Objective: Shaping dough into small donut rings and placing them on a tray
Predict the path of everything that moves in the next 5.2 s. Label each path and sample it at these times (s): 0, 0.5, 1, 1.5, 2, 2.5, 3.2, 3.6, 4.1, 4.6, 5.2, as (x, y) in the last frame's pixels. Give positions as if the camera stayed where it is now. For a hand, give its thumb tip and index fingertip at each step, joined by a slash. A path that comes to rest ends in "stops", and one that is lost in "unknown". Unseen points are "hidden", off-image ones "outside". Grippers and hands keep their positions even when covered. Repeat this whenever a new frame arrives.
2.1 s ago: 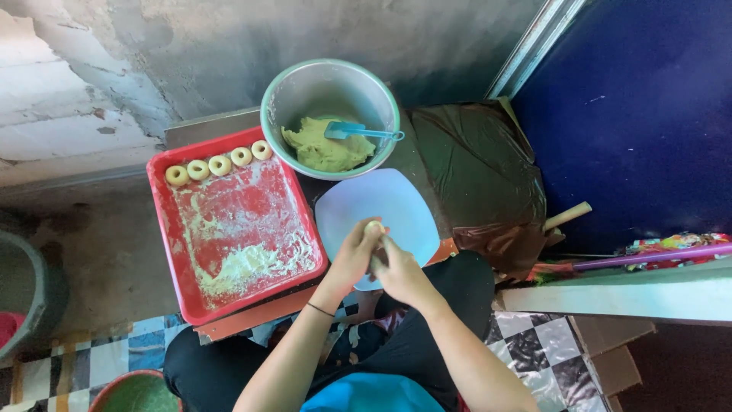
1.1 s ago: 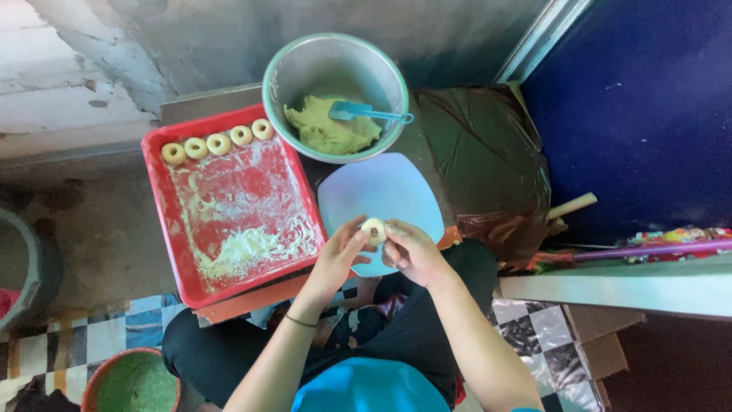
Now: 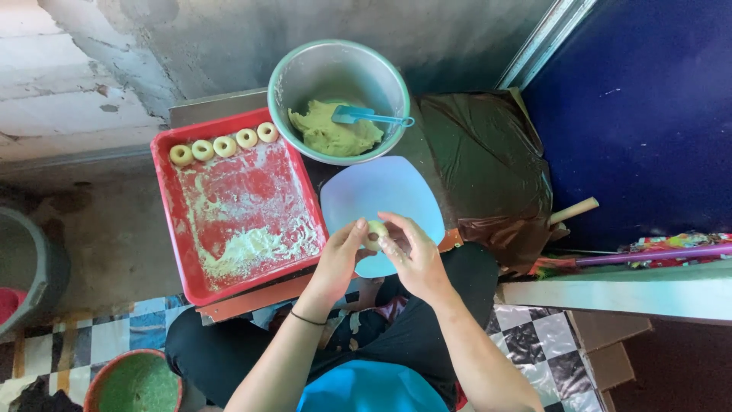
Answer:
small pale dough ring: (375, 232) (376, 235) (372, 238) (374, 216) (377, 228) (410, 216) (386, 216) (383, 217) (395, 217) (398, 218) (434, 207)
left hand: (364, 219)/(379, 230) (361, 221)/(376, 247) (347, 221)/(374, 246) (340, 231)/(347, 241) (353, 259)/(364, 265) (350, 262)/(366, 261) stops
right hand: (380, 239)/(380, 216) (386, 234)/(380, 220) (376, 236)/(364, 223) (391, 233)/(391, 217) (376, 241)/(379, 231) (435, 224)/(416, 221) (386, 232)/(390, 214) (382, 227)/(385, 222) (402, 220)/(400, 214) (402, 220)/(403, 218) (417, 219)/(424, 214)

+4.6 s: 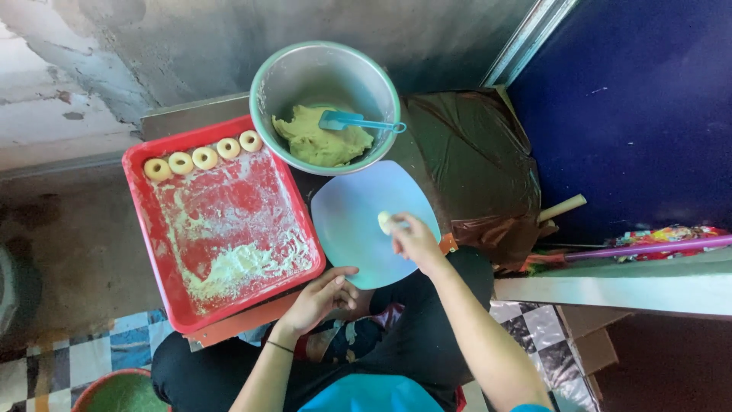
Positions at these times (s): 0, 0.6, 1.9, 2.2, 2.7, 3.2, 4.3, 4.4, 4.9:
small pale dough ring: (387, 222) (424, 213) (374, 219) (412, 188) (387, 209) (373, 215) (385, 201) (396, 198) (370, 210)
right hand: (391, 225)/(391, 222) (407, 226)/(413, 221) (378, 223)/(381, 215) (428, 190)/(420, 192) (388, 226)/(389, 213) (377, 219)/(379, 214) (394, 211)/(394, 204) (411, 202)/(406, 203) (372, 222)/(380, 203)

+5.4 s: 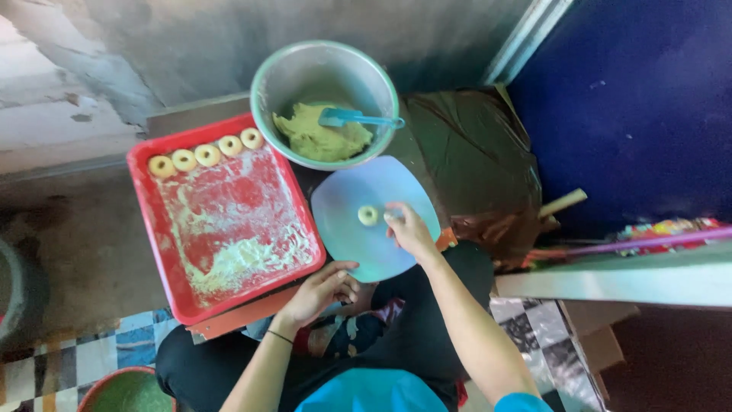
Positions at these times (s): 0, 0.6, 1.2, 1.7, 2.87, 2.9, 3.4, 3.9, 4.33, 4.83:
small pale dough ring: (368, 215) (360, 214) (519, 179) (377, 202) (411, 194) (420, 194) (376, 213) (458, 179) (373, 214) (413, 208)
right hand: (386, 217)/(383, 210) (360, 227)/(362, 215) (485, 199)/(506, 191) (383, 204)/(384, 205) (443, 198)/(418, 198) (454, 198)/(430, 195) (373, 231)/(380, 214) (467, 204)/(466, 196) (372, 231)/(377, 216) (443, 207)/(422, 208)

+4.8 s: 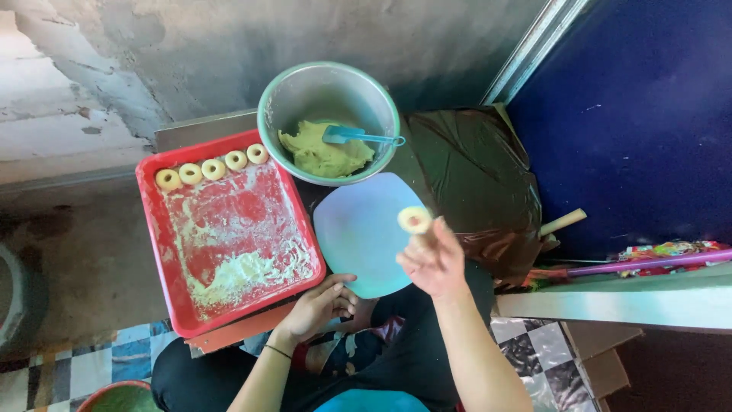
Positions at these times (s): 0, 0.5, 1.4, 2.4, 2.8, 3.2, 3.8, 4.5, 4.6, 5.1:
small pale dough ring: (414, 220) (378, 221) (379, 218) (361, 231) (465, 206) (372, 224) (370, 233) (368, 252) (366, 267) (373, 273)
left hand: (337, 284)/(355, 278) (340, 281)/(355, 272) (343, 282)/(357, 274) (357, 238)/(360, 228) (352, 265)/(356, 254) (360, 274)/(366, 265) (364, 242)/(378, 248) (365, 240)/(376, 235) (369, 242)/(373, 250) (371, 248)/(374, 199)
right hand: (443, 219)/(423, 220) (372, 246)/(379, 231) (376, 241)/(380, 225) (364, 256)/(365, 236) (435, 215)/(434, 199) (364, 234)/(371, 227) (363, 305)/(355, 261) (359, 306)/(358, 253) (358, 312)/(354, 273) (374, 310)/(354, 247)

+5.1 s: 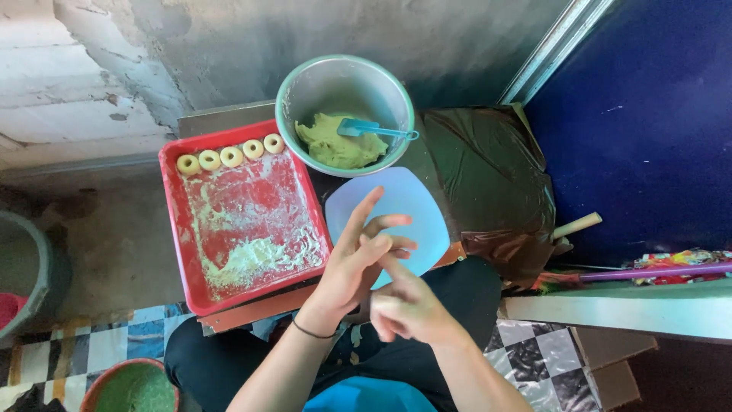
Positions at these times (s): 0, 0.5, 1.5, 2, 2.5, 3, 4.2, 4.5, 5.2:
small pale dough ring: (382, 266) (390, 272) (376, 250) (380, 250) (377, 249) (375, 250) (381, 253) stops
left hand: (382, 240)/(387, 193) (412, 299)/(417, 243) (377, 257)/(376, 239) (376, 252)/(376, 245) (369, 247)/(372, 237) (372, 252)/(371, 237) (364, 249)/(378, 231) stops
right hand: (382, 303)/(365, 241) (412, 319)/(377, 260) (386, 258)/(387, 239) (388, 253)/(387, 235) (383, 255)/(387, 227) (384, 254)/(380, 230) (388, 254)/(384, 238) (381, 260)/(380, 238) (391, 260)/(385, 238)

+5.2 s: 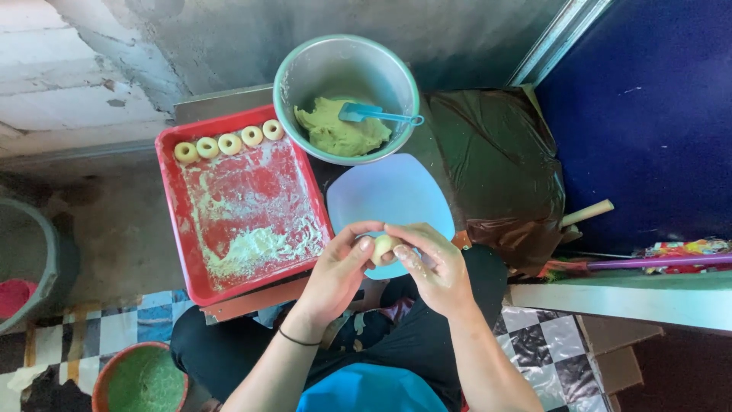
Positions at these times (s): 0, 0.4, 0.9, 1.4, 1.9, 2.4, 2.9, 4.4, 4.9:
small pale dough ring: (385, 247) (383, 244) (387, 250) (382, 248) (385, 248) (383, 248) (382, 245) (362, 249) hidden
left hand: (366, 240)/(381, 221) (365, 240)/(382, 218) (366, 241)/(386, 218) (362, 240)/(382, 215) (366, 242)/(385, 216) (364, 242)/(381, 217) (366, 243)/(380, 219) (353, 230)/(371, 224) (379, 243)/(387, 239)
right hand: (394, 252)/(387, 229) (396, 253)/(388, 228) (403, 250)/(398, 233) (394, 255)/(392, 233) (399, 251)/(395, 231) (393, 254)/(392, 230) (389, 255)/(389, 230) (363, 272)/(359, 256) (360, 298)/(356, 275)

